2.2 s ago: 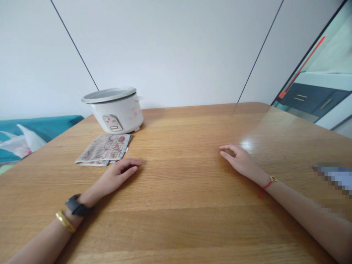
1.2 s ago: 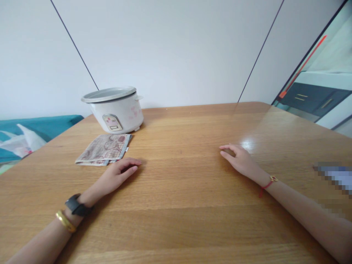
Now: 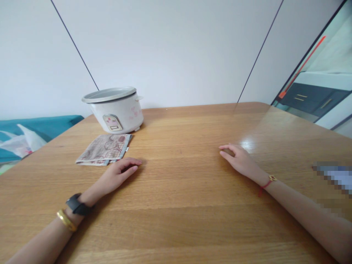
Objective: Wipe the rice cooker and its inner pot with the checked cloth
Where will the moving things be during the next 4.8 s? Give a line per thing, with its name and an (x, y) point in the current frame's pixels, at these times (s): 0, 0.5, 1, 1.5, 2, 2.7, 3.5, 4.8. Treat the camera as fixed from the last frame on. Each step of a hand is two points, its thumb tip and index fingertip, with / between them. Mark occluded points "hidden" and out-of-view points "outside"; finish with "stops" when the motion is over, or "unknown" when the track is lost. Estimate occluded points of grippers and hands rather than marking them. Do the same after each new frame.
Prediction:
white rice cooker body: (117, 113) (117, 113) (117, 113) (117, 113) (117, 113) (117, 113) (117, 113) (176, 101)
metal inner pot: (109, 95) (109, 95) (109, 95) (109, 95) (109, 95) (109, 95) (109, 95) (175, 86)
right hand: (222, 151)/(219, 150) (222, 152)/(219, 150) (221, 152)/(219, 151) (221, 152)/(219, 151) (221, 152)/(219, 151) (221, 152)/(219, 151) (172, 126)/(172, 120) (193, 87)/(210, 81)

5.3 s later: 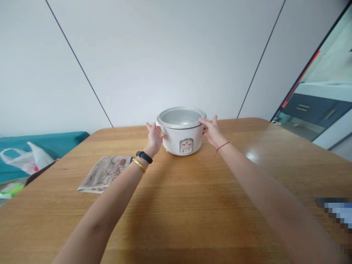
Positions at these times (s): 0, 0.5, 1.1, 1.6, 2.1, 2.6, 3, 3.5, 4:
white rice cooker body: (182, 136) (187, 144) stops
metal inner pot: (181, 118) (181, 118) (181, 118) (182, 108) (183, 94) (143, 160) (151, 176) (158, 182) (166, 189)
checked cloth: (105, 173) (138, 173) (189, 174) (212, 181) (212, 181) (212, 179) (202, 167) (167, 215) hidden

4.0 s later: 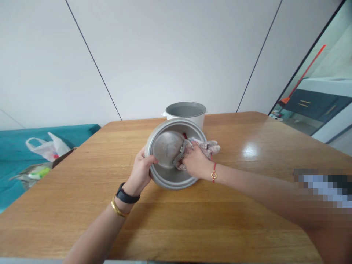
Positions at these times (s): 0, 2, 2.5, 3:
metal inner pot: (175, 153) (176, 126) (177, 115) (184, 122)
checked cloth: hidden (196, 141) (204, 144) (201, 153)

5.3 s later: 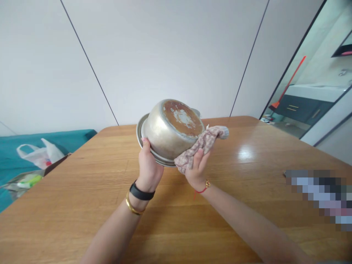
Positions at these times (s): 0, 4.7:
white rice cooker body: (197, 114) (172, 128)
metal inner pot: (171, 131) (226, 125)
checked cloth: (200, 147) (220, 151)
left hand: (146, 137)/(156, 131) (156, 127)/(154, 120)
right hand: (194, 155)/(209, 140) (224, 151)/(218, 137)

